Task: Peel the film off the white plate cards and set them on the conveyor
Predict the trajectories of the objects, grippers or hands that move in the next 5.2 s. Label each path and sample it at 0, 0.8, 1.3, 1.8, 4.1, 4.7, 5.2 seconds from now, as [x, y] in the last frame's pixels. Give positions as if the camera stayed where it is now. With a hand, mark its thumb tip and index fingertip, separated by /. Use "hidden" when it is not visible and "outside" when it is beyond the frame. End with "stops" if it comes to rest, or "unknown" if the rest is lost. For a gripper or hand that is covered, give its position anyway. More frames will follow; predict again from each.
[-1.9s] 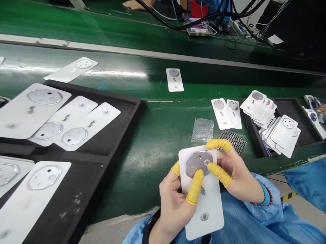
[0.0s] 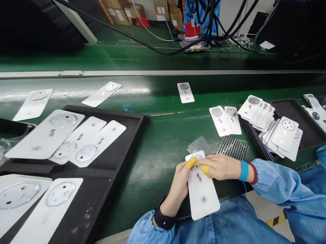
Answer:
white plate card: [202, 185] [204, 180] [208, 184] [214, 200] [284, 138] stops
white plate card: [185, 92] [185, 92] [185, 92] [185, 92] [185, 92] [196, 76] [158, 169]
clear plastic film sheet: [199, 147] [205, 143] [205, 143] [205, 143] [205, 143] [205, 143] [196, 145]
left hand: [197, 161]/[195, 165] [206, 182]/[204, 173] [205, 188]/[207, 183] [218, 192]/[207, 168] [185, 149]/[179, 143] [176, 146]/[171, 139] [164, 160]/[165, 156]
right hand: [204, 170]/[204, 174] [206, 167]/[200, 168] [218, 181]/[201, 174] [216, 181]/[205, 173] [220, 115]/[221, 106] [199, 92]/[200, 87] [205, 149]/[199, 149]

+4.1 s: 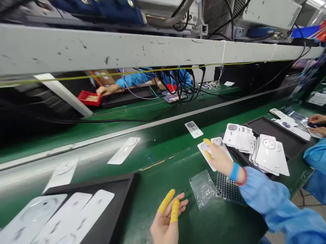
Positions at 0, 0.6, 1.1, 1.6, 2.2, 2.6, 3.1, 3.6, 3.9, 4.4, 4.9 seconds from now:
white plate card: [194, 129] [184, 130] [157, 237] [197, 238] [196, 236] [197, 236] [181, 232] outside outside outside outside
clear plastic film sheet: [203, 188] [203, 188] [193, 189] [193, 193] [187, 197] [187, 199] [182, 195] [173, 203] stops
left hand: [180, 201]/[174, 194] [171, 200]/[166, 192] [161, 224]/[162, 218] [186, 221]/[194, 227] [191, 220]/[195, 228] [191, 222]/[192, 230] [184, 214]/[184, 222] outside outside/[166, 221] outside/[188, 225] outside/[176, 224]
right hand: [208, 149]/[207, 141] [184, 137]/[185, 131] [204, 190]/[198, 193] [210, 192]/[195, 209] [198, 230]/[192, 231] [200, 230]/[197, 230] [198, 213]/[189, 217] [188, 231]/[184, 228] [191, 230]/[182, 237] [195, 229]/[192, 227] outside/[196, 205]

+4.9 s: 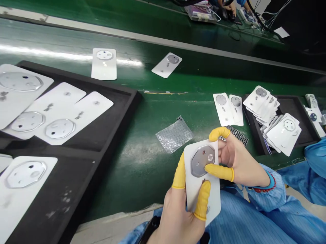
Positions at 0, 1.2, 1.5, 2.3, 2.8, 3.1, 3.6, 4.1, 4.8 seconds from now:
white plate card: [203, 182] [206, 189] [207, 190] [198, 179] [210, 171] [213, 165] [209, 163] [187, 160] [213, 172]
sheet of black dot stickers: [236, 136] [236, 136] [236, 136] [236, 136] [232, 145] [216, 144] [211, 141] [212, 143] [214, 134]
left hand: [208, 186]/[180, 151] [209, 187]/[180, 148] [210, 190]/[186, 147] [196, 160]/[187, 154] [208, 152]/[205, 159] [217, 154]/[214, 158] [212, 155]/[208, 163] [191, 154]/[181, 139] [210, 181]/[207, 161]
right hand: [206, 180]/[213, 145] [230, 189]/[215, 178] [220, 188]/[205, 176] [208, 163]/[206, 137] [235, 153]/[230, 149] [219, 158]/[216, 154] [216, 155]/[209, 154] [218, 149]/[214, 149] [216, 159]/[214, 161]

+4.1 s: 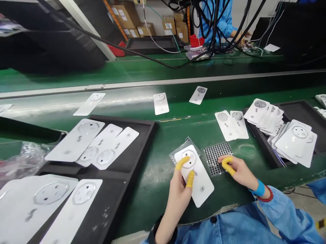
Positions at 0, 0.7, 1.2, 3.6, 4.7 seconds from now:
white plate card: [194, 176] [217, 185] [218, 187] [293, 140] [293, 140]
white plate card: [198, 95] [198, 95] [198, 95] [208, 87] [207, 164]
sheet of black dot stickers: [219, 158] [212, 150] [212, 150] [212, 150] [216, 155]
left hand: [198, 170]/[190, 156] [217, 196]/[212, 176] [219, 195]/[213, 171] [192, 157]/[192, 154] [212, 163]/[214, 169]
right hand: [225, 163]/[221, 164] [216, 172]/[212, 174] [214, 176]/[225, 160] [208, 86]/[211, 86] [225, 173]/[219, 164]

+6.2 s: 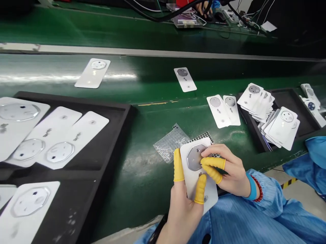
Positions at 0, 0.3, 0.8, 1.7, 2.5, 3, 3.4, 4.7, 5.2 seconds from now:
white plate card: [200, 175] [202, 171] [207, 175] [190, 167] [199, 168] [177, 173] [203, 178] [203, 173] [207, 161]
sheet of black dot stickers: [203, 138] [203, 138] [203, 138] [206, 157] [205, 152] [203, 151] [204, 137] stops
left hand: [203, 177]/[171, 152] [207, 180]/[182, 150] [209, 184]/[194, 157] [197, 161]/[193, 169] [203, 163]/[201, 169] [181, 169]/[170, 155] [201, 181]/[202, 166] [205, 171]/[182, 150] unknown
right hand: [207, 166]/[203, 167] [209, 167]/[205, 169] [210, 170]/[219, 148] [222, 157]/[215, 154] [204, 164]/[203, 166] [214, 154]/[212, 155] [200, 163]/[197, 163] [197, 159]/[198, 141] [196, 156]/[198, 139]

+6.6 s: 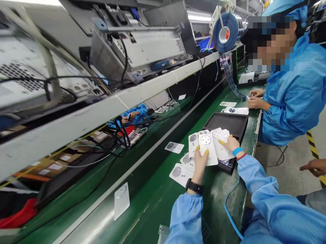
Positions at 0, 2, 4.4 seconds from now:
white plate card: [174, 147] [174, 147] [193, 127]
stack of white plate cards: [223, 146] [224, 129] [227, 120]
left hand: [204, 146]/[202, 143] [229, 136]/[215, 126] unknown
right hand: [221, 140]/[225, 138] [225, 141]/[227, 130] [183, 130]/[185, 128]

